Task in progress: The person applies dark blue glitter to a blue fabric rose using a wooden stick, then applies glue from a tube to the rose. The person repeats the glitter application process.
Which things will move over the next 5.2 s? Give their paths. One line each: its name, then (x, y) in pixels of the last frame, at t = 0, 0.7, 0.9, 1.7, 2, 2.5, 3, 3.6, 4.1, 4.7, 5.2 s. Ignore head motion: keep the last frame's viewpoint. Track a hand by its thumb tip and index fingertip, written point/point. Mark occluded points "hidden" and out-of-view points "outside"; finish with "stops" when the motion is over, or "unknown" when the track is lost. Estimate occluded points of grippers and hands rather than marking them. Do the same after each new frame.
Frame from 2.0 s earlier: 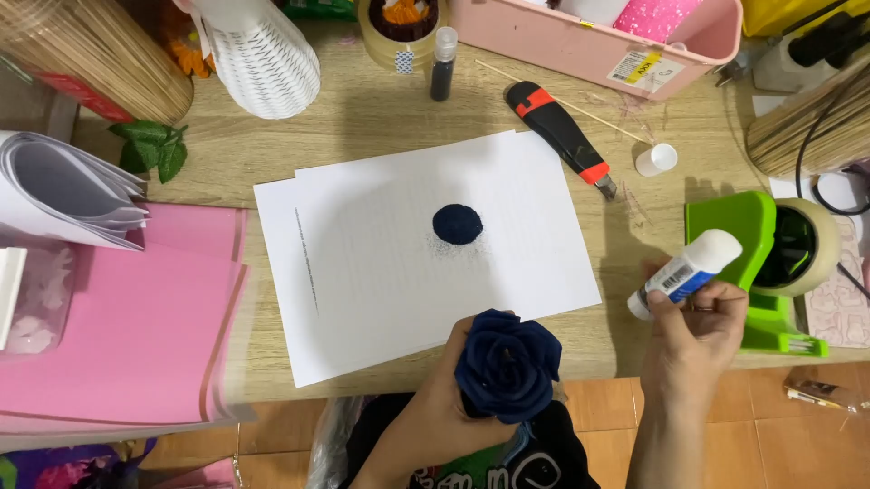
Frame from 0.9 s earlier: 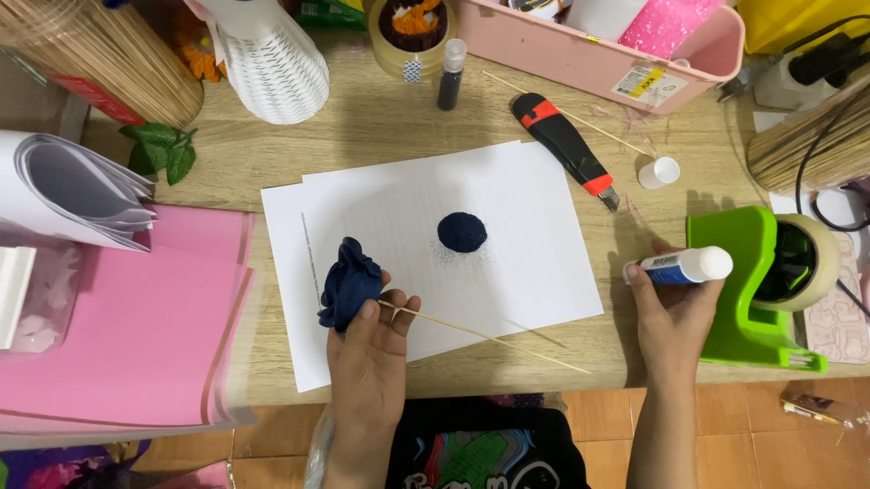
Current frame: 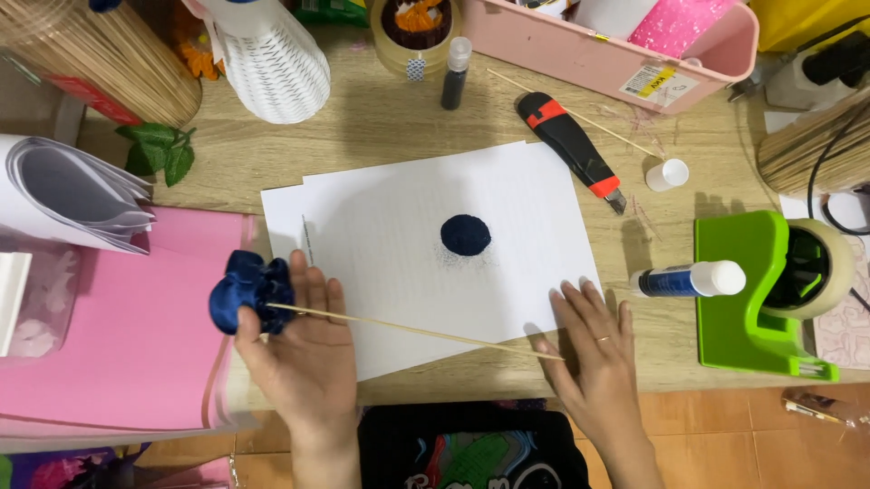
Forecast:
blue fabric rose on a wooden stick: (252, 295) (203, 308) (199, 310) (215, 305) (216, 304) (346, 288) (445, 255) (438, 237) (440, 233) stops
left hand: (241, 315)/(275, 270) (193, 329)/(222, 280) (189, 332)/(222, 280) (207, 326)/(245, 273) (207, 325)/(245, 272) (345, 304)/(377, 263) (433, 404)/(482, 324) (248, 315)/(250, 279) (263, 303)/(266, 266) stops
right hand: (540, 345)/(552, 296) (518, 361)/(534, 306) (519, 357)/(532, 306) (528, 360)/(528, 317) (517, 368)/(531, 319) (526, 374)/(540, 306) (605, 262)/(586, 256) (510, 183)/(509, 204) (513, 181)/(511, 203) (513, 198)/(509, 212) (514, 207)/(512, 224)

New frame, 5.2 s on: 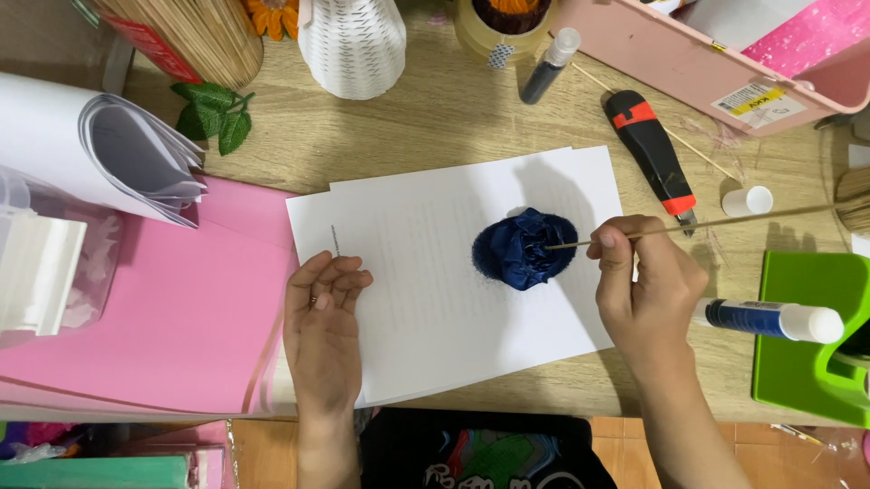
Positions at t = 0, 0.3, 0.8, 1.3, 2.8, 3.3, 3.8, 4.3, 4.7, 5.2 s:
blue fabric rose on a wooden stick: (527, 249) (528, 249) (534, 244) (530, 253) (536, 262) (572, 289) (664, 298) (579, 293) (573, 257) (573, 256)
right hand: (616, 229)/(604, 245) (621, 230)/(603, 243) (655, 287)/(640, 279) (634, 311)/(624, 306) (666, 334)/(619, 355) (647, 377)/(630, 364) (708, 374)/(704, 366) (671, 360)/(671, 345) (659, 341)/(660, 313) (657, 340)/(647, 315)

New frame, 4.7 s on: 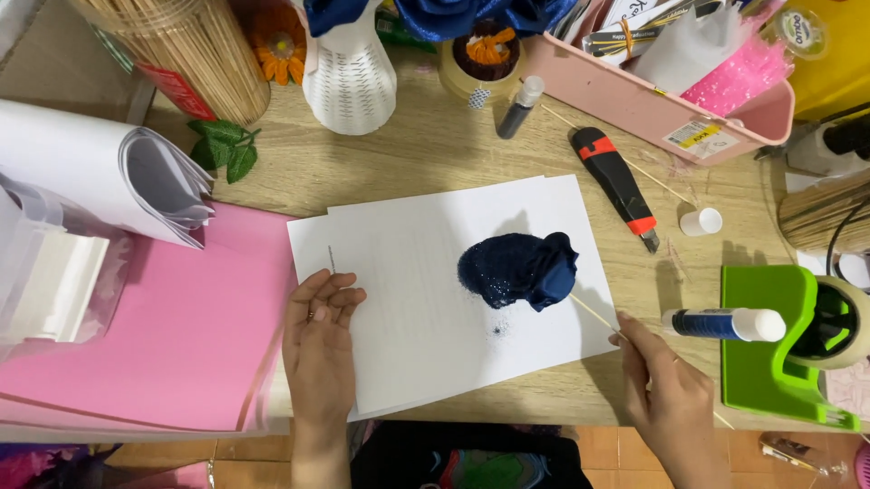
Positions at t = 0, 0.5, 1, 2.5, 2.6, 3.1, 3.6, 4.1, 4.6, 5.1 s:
blue fabric rose on a wooden stick: (549, 272) (550, 271) (550, 274) (554, 279) (549, 280) (548, 284) (548, 283) (546, 284) (573, 279) (557, 284)
right hand: (630, 346)/(628, 319) (629, 346)/(617, 321) (622, 351)/(622, 323) (639, 362)/(617, 337) (625, 359)/(622, 331) (622, 360)/(626, 328) (622, 359)/(623, 329) (631, 360)/(616, 329) (645, 359)/(625, 331) (633, 359)/(624, 333)

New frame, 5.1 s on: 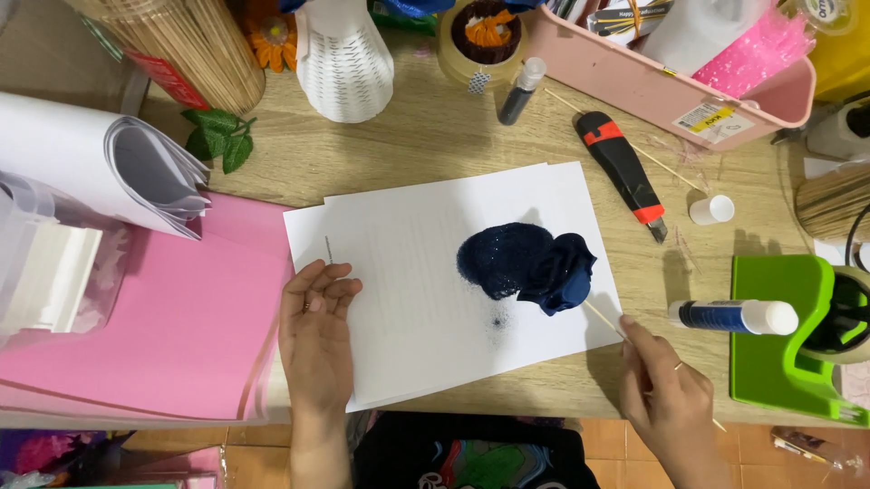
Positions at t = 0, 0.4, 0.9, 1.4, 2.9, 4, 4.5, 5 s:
blue fabric rose on a wooden stick: (559, 274) (579, 266) (661, 199) (642, 235) (560, 267) (718, 105) (702, 176) (697, 203)
right hand: (636, 352)/(626, 325) (648, 352)/(641, 328) (665, 274)/(668, 268) (652, 219)/(659, 187) (642, 355)/(628, 328) (675, 221)/(674, 215) (707, 171)/(711, 168) (698, 169)/(694, 163)

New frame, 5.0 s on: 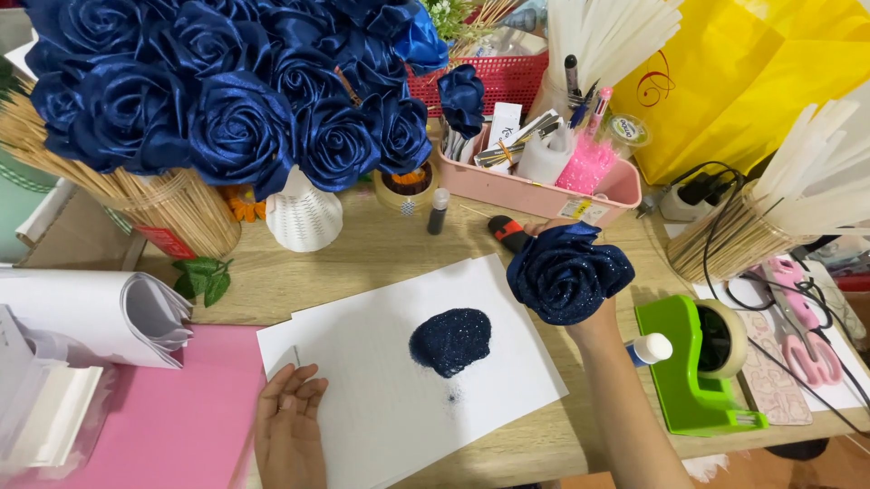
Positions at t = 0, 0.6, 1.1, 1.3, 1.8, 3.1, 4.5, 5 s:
blue fabric rose on a wooden stick: (568, 274) (448, 298) (443, 348) (419, 393) (398, 394) (404, 396) (431, 367) (430, 367)
right hand: (561, 251)/(558, 248) (536, 275)/(528, 279) (549, 338)/(523, 337) (538, 376)/(498, 369) (513, 378)/(480, 378) (510, 387)/(488, 382) (540, 404)/(508, 389) (537, 405)/(505, 394)

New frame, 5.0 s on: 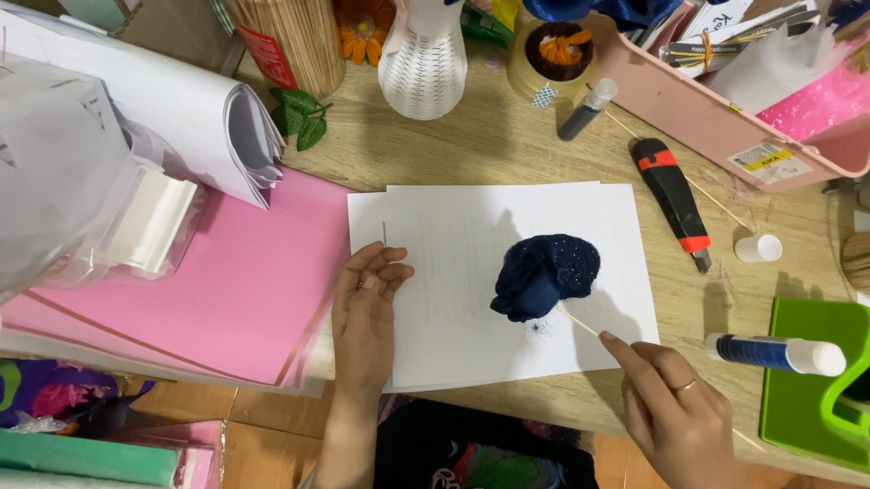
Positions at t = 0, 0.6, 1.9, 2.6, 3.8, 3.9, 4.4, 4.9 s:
blue fabric rose on a wooden stick: (526, 285) (530, 290) (559, 275) (520, 290) (555, 258) (520, 296) (813, 97) (734, 228)
right hand: (642, 364)/(611, 342) (643, 362)/(625, 338) (640, 366)/(632, 336) (626, 370)/(621, 331) (639, 363)/(638, 324) (629, 368)/(625, 330) (750, 228)/(759, 222) (761, 179)/(770, 157)

